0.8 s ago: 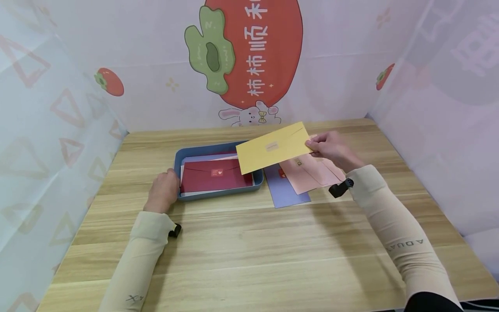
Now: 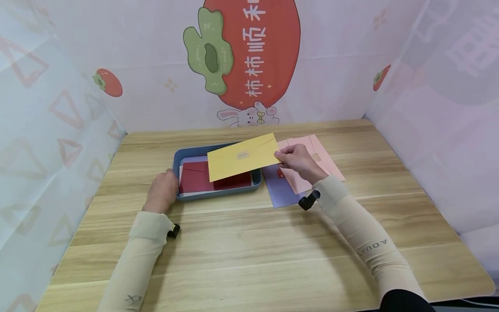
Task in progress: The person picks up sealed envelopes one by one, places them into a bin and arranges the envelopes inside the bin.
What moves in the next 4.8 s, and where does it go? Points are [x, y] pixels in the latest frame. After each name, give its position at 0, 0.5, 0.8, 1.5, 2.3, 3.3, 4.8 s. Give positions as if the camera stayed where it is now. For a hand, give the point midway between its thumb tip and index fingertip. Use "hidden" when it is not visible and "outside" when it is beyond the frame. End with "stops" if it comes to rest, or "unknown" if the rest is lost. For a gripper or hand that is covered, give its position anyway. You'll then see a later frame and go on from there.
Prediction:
yellow envelope: [243, 157] [229, 160] [222, 163] [214, 172] stops
right hand: [272, 155] [257, 158] [248, 159] [242, 172] [260, 164] [287, 167] [315, 181]

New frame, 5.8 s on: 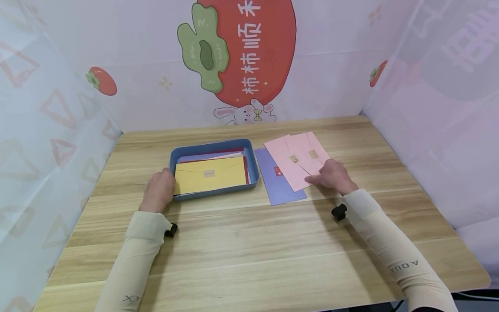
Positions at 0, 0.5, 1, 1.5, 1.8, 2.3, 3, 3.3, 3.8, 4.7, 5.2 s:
pink envelope with patterned gold seal: [293, 161] [292, 158] [289, 151] [294, 146] [293, 144] [290, 143] [278, 146] [270, 148] [259, 150] [239, 153] [229, 156]
right hand: [313, 180] [313, 171] [315, 154] [322, 141] [325, 137] [321, 136] [308, 137] [301, 138] [288, 139] [267, 139] [256, 142]

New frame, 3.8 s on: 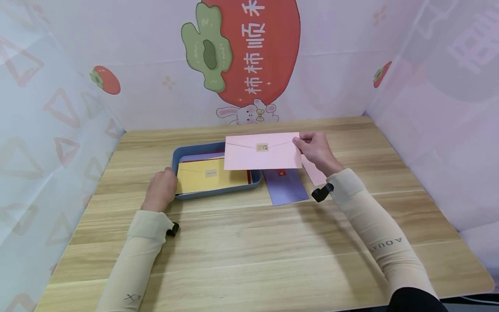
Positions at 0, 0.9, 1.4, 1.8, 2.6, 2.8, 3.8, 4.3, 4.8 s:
pink envelope with patterned gold seal: [262, 151] [242, 154] [232, 156] [225, 158] [217, 165] [215, 167] [213, 174] stops
right hand: [291, 140] [270, 139] [258, 142] [250, 143] [239, 149] [237, 151] [238, 154] [247, 153] [257, 152]

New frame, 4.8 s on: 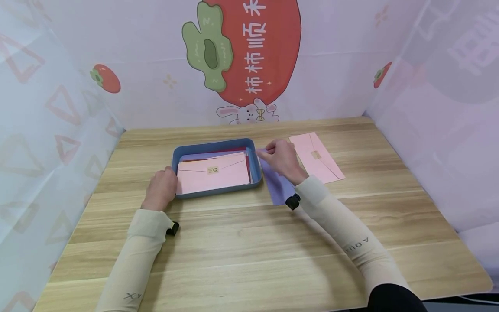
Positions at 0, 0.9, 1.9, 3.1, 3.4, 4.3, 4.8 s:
right hand: [257, 152] [280, 153] [305, 158] [326, 168] [329, 170] [334, 178] [334, 179]

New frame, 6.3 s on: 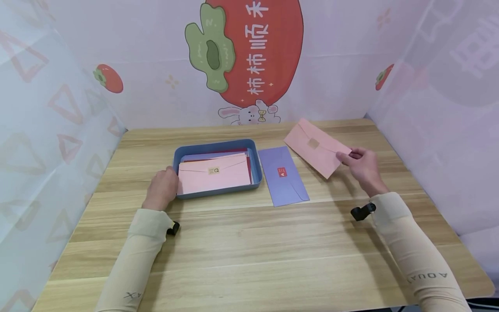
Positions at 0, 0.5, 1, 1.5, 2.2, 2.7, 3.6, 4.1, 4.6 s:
pink envelope with plain gold seal: [314, 147] [317, 143] [315, 141] [312, 140] [303, 140] [293, 142] [274, 146] [265, 147] [257, 147]
right hand: [338, 153] [348, 139] [348, 136] [345, 133] [336, 131] [325, 133] [303, 136] [293, 135] [283, 135]

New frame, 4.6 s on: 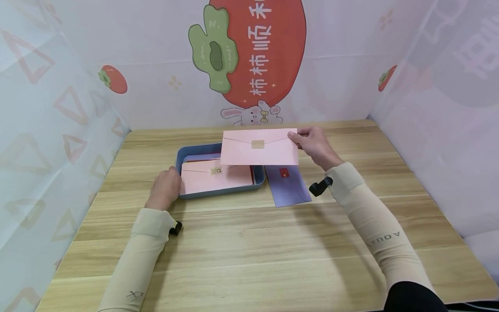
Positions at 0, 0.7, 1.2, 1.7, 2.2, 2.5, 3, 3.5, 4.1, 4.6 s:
pink envelope with plain gold seal: [259, 147] [244, 151] [236, 154] [229, 159] [222, 166] [220, 170] [219, 172] stops
right hand: [286, 135] [270, 135] [261, 138] [252, 142] [245, 151] [243, 155] [244, 158] [246, 158] [254, 157] [259, 155]

